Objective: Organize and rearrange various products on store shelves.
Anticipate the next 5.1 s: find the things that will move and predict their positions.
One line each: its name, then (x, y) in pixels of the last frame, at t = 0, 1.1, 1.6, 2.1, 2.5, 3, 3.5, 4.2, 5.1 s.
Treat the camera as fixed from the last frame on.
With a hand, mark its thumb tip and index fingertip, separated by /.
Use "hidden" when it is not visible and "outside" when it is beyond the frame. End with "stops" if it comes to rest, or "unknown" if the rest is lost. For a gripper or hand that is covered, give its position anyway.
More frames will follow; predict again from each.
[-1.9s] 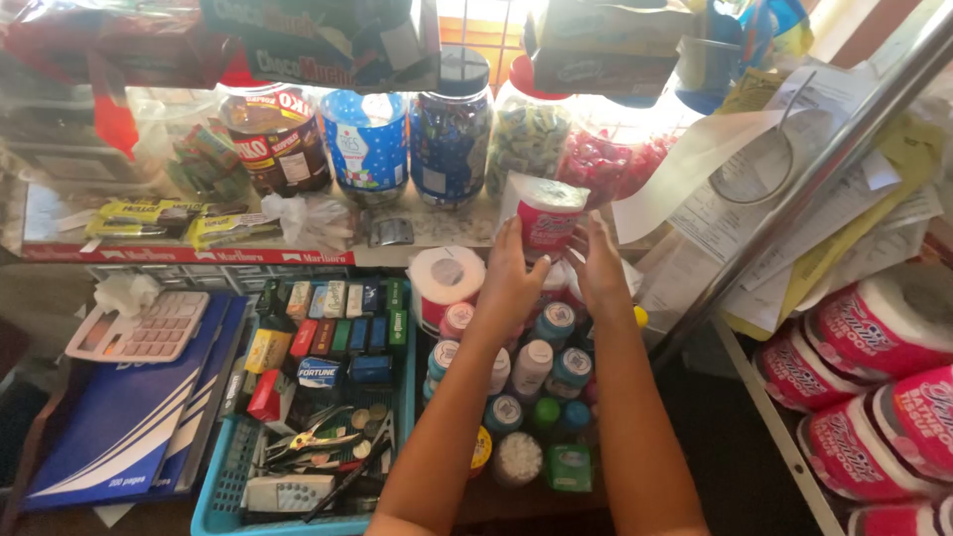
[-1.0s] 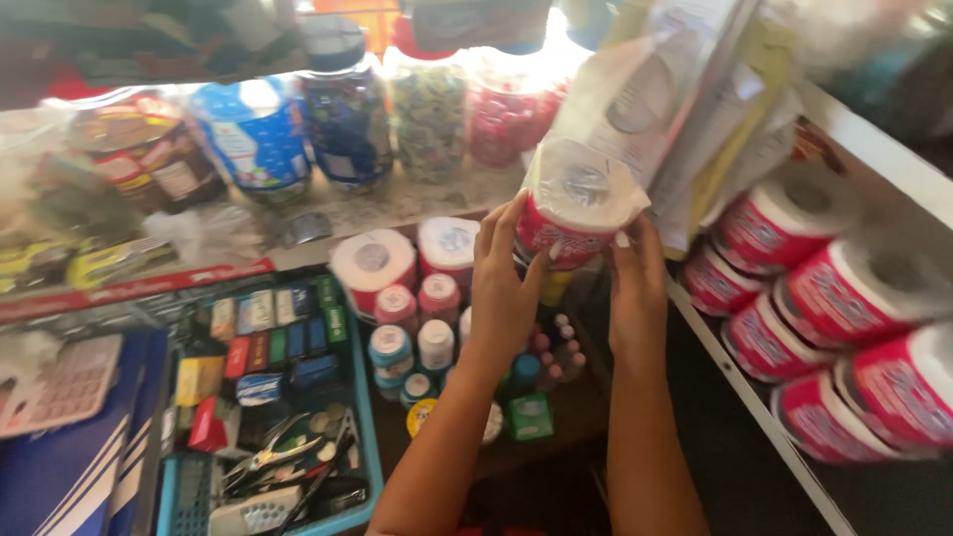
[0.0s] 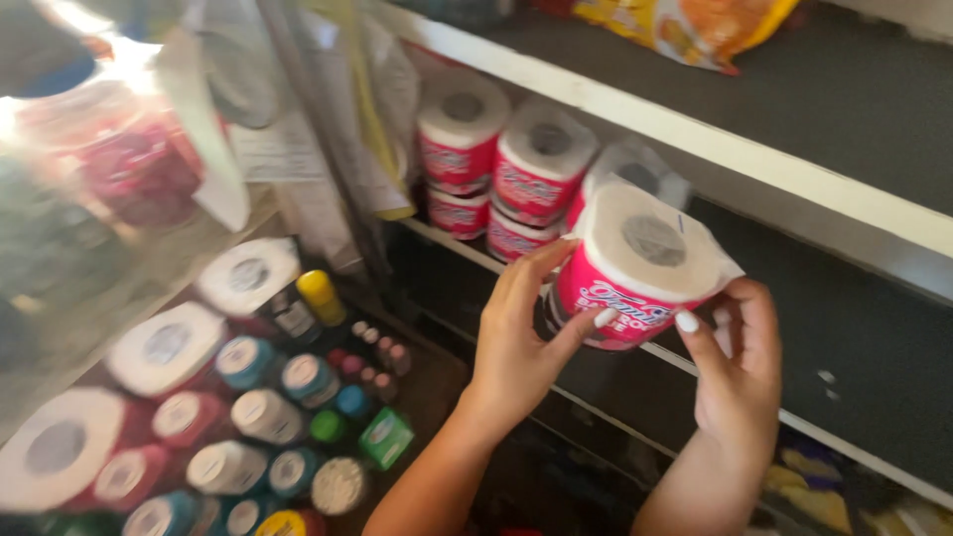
pink-wrapped toilet paper roll: (637, 268) (687, 295) (667, 287) (637, 299) stops
pink-wrapped toilet paper roll: (63, 451) (63, 451) (63, 451) (63, 451) (63, 451) (63, 451) (47, 447) outside (462, 236)
left hand: (600, 315)/(567, 242) (662, 326)/(647, 267) (650, 331)/(630, 271) (595, 309)/(585, 257) (388, 310)/(350, 269) (65, 446)/outside (16, 495)/outside outside (443, 291)/(387, 231)
right hand: (679, 320)/(711, 286) (704, 335)/(722, 315) (682, 322)/(701, 307) (714, 298)/(744, 272) (483, 291)/(481, 255) (190, 396)/(150, 365) (97, 395)/(54, 383) (76, 397)/(46, 338) (524, 251)/(536, 216)

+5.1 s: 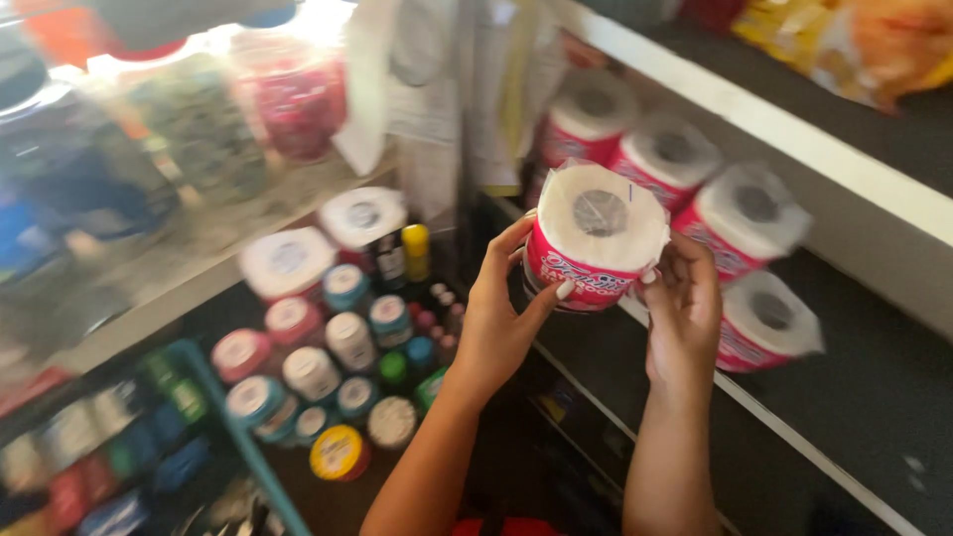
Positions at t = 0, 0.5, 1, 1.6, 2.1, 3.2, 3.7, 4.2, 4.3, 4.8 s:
pink-wrapped toilet paper roll: (596, 238) (806, 310) (872, 321) (830, 300) (846, 285) stops
pink-wrapped toilet paper roll: (287, 265) (287, 265) (287, 265) (287, 265) (287, 265) (287, 265) (291, 273) (290, 263) (283, 248) (344, 214)
left hand: (569, 286)/(531, 217) (753, 348)/(737, 262) (806, 357)/(806, 278) (757, 352)/(768, 288) (731, 343)/(742, 285) (278, 300)/(229, 270) (273, 299)/(259, 302) (268, 301)/(252, 275) (261, 291)/(237, 253) (308, 256)/(269, 208)
right hand: (648, 268)/(668, 236) (847, 377)/(901, 348) (853, 377)/(935, 351) (805, 349)/(883, 322) (924, 374)/outside (353, 264)/(328, 241) (313, 257)/(314, 235) (323, 245)/(314, 223) (330, 240)/(309, 202) (407, 222)/(401, 187)

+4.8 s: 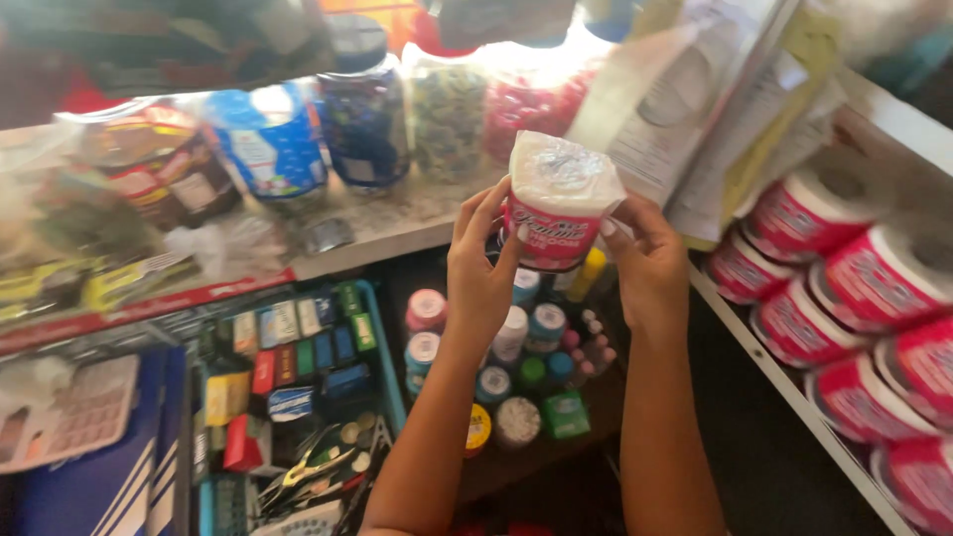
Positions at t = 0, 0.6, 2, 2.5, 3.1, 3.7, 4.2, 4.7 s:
pink-wrapped toilet paper roll: (560, 201) (806, 315) outside outside outside stops
left hand: (521, 227)/(508, 177) (749, 346)/(765, 274) outside outside (915, 486)/(937, 425) (673, 320)/(668, 268) (545, 243)/(520, 203) (528, 232)/(507, 241)
right hand: (603, 227)/(608, 194) (861, 370)/(874, 332) outside outside outside (765, 367)/(762, 337) (609, 239)/(603, 226) (584, 202)/(579, 225)

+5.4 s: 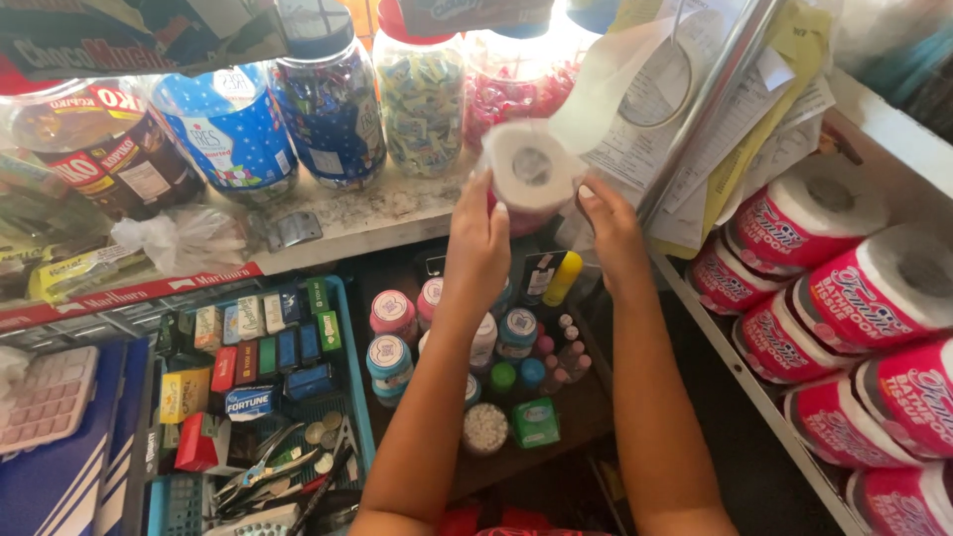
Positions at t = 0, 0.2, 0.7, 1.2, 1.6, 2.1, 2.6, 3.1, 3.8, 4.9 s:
pink-wrapped toilet paper roll: (532, 179) (539, 169) (611, 229) (789, 342) outside outside outside outside outside outside
left hand: (496, 208)/(487, 170) (499, 204)/(492, 149) (563, 261)/(568, 184) (751, 356)/(782, 284) (923, 491)/outside outside outside outside outside (521, 463)/(508, 420)
right hand: (589, 192)/(583, 178) (571, 210)/(583, 163) (651, 285)/(679, 212) (839, 420)/(895, 359) outside outside outside outside outside (583, 432)/(582, 397)

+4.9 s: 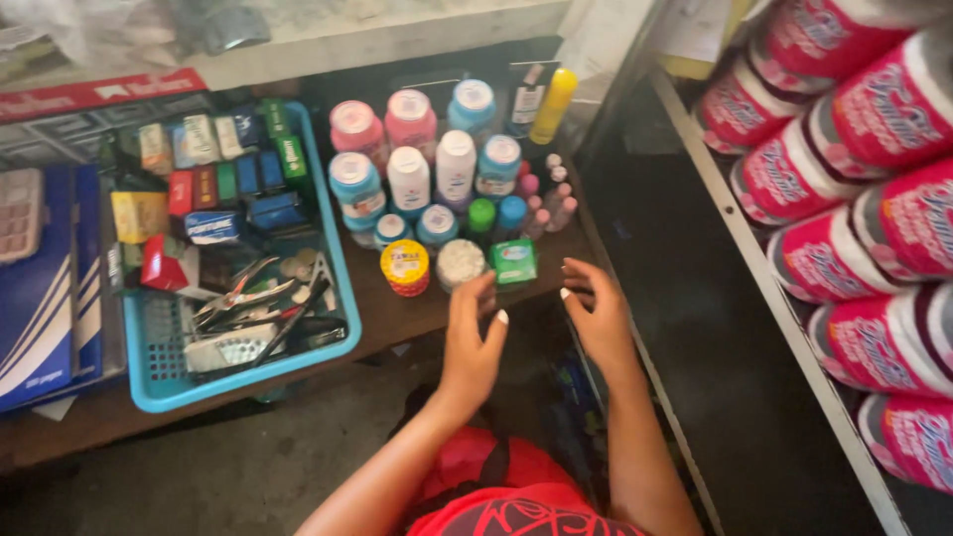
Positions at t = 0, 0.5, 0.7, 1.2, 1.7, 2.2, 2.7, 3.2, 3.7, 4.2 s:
small green packet: (514, 262) (514, 262) (526, 271) (656, 273) (886, 335) outside outside outside outside outside
left hand: (502, 317)/(491, 277) (521, 342)/(487, 289) (531, 343)/(502, 287) (618, 322)/(628, 273) (789, 356)/(832, 305) outside outside outside outside (908, 368)/outside
right hand: (566, 295)/(568, 261) (535, 303)/(544, 260) (540, 302)/(549, 260) (656, 310)/(678, 272) (838, 388)/(916, 361) outside outside outside outside outside

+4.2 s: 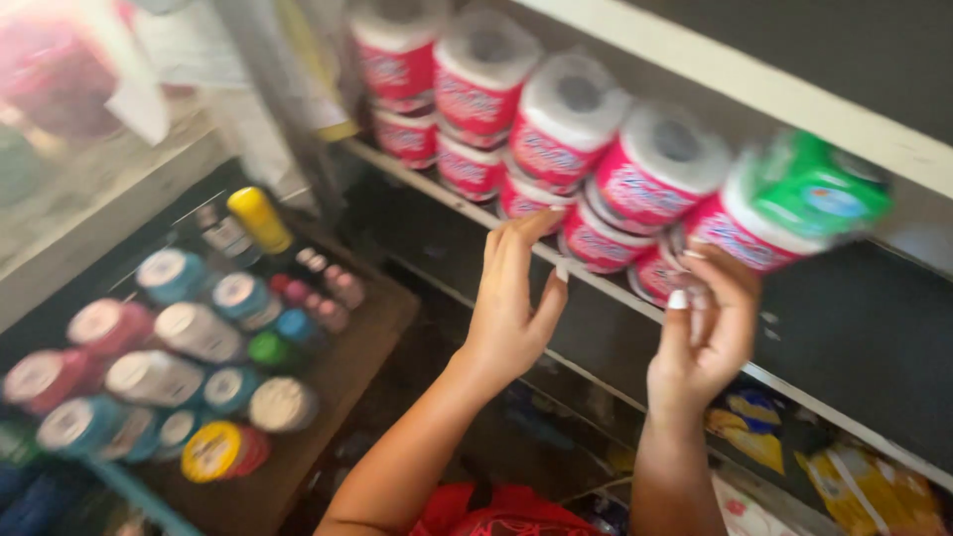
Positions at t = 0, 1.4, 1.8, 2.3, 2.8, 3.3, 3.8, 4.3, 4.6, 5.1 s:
cotton bud tub with blue label: (283, 405) (288, 403) (322, 371) (439, 309) (590, 307) (746, 331) (770, 304) (734, 300) (729, 295) (740, 296)
left hand: (557, 276)/(552, 213) (328, 454)/(262, 436) (347, 427)/(289, 398) (429, 371)/(406, 323) (554, 356)/(562, 303) (689, 373)/(725, 318) (726, 356)/(745, 296) (701, 355)/(705, 297) (695, 352)/(699, 298) (576, 337)/(578, 281)
right hand: (681, 293)/(689, 267) (322, 410)/(300, 375) (357, 383)/(344, 344) (467, 326)/(464, 288) (617, 323)/(613, 294) (767, 356)/(783, 331) (778, 330)/(797, 311) (737, 333)/(760, 311) (733, 326)/(756, 305) (671, 307)/(680, 291)

